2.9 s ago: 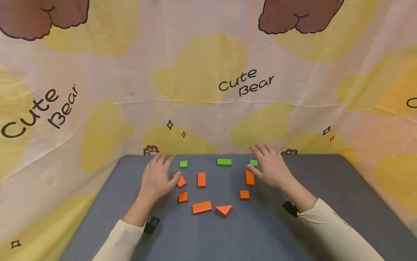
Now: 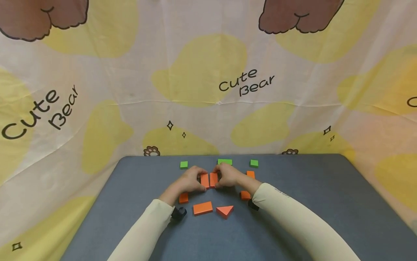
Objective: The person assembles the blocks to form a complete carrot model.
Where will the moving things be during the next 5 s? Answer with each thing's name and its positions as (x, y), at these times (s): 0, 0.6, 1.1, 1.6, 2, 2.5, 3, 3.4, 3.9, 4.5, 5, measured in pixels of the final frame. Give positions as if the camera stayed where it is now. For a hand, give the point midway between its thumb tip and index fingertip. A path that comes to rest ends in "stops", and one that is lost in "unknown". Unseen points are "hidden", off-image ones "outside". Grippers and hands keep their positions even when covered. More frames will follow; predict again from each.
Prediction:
orange rectangular block: (251, 175) (251, 175) (251, 175) (251, 175) (251, 175) (250, 178) (235, 178) (223, 179) stops
right hand: (211, 181) (211, 181) (212, 179) (226, 173) (241, 175) (248, 180) (234, 179) (221, 181) (218, 181) (219, 181) (220, 166)

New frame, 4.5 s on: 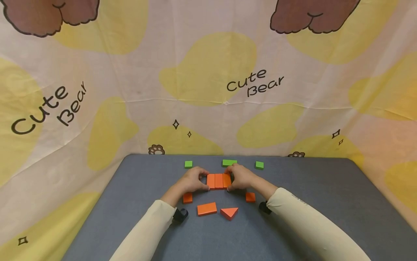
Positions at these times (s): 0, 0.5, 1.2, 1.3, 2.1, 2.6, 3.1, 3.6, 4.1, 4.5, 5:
green rectangular block: (229, 162) (229, 162) (229, 163) (229, 163) (220, 167) (219, 169) stops
right hand: (223, 182) (225, 166) (228, 164) (228, 163) (219, 167) (217, 170) (217, 171) (218, 171) (219, 171) (219, 171) (227, 165)

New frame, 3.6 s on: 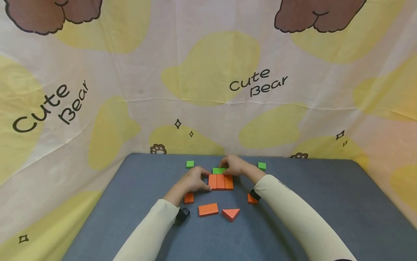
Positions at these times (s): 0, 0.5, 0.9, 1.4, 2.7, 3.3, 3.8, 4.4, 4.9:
small green cube: (262, 166) (262, 166) (262, 166) hidden (261, 166) (252, 163) (233, 164) stops
right hand: (219, 172) (220, 172) (220, 171) (229, 166) (258, 166) (249, 163) (230, 164) stops

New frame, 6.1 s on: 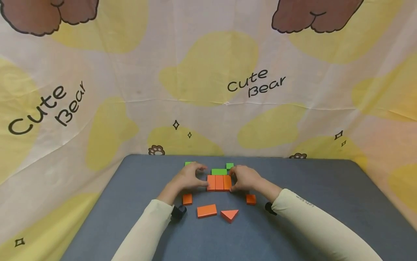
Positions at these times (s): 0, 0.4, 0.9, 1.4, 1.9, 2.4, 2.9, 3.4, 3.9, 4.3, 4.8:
small green cube: (188, 163) (188, 163) (188, 165) (199, 165) (208, 166) stops
small orange cube: (187, 199) (187, 199) (187, 199) (187, 199) (187, 199) (187, 199) (187, 199) (187, 199) (187, 199) (197, 196) (211, 193)
left hand: (205, 176) (189, 161) (185, 165) (196, 165) (204, 166) (205, 166) (202, 168) (194, 192) (187, 201) (197, 198) (211, 194)

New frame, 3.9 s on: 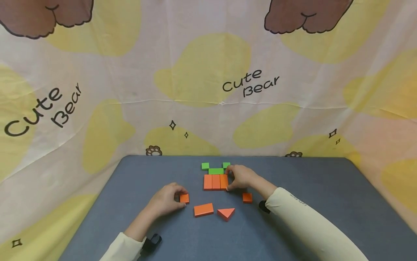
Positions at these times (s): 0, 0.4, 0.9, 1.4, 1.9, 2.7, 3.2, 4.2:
small orange cube: (184, 199) (194, 196) (208, 192) (211, 193) stops
small orange cube: (247, 197) (247, 197) (247, 197) (247, 197) (247, 197) (243, 195) (223, 192) (220, 193)
left hand: (184, 201) (194, 198) (208, 194) stops
right hand: (223, 183) (224, 183) (223, 183) (223, 183) (236, 192) (240, 197) (221, 193) (217, 193)

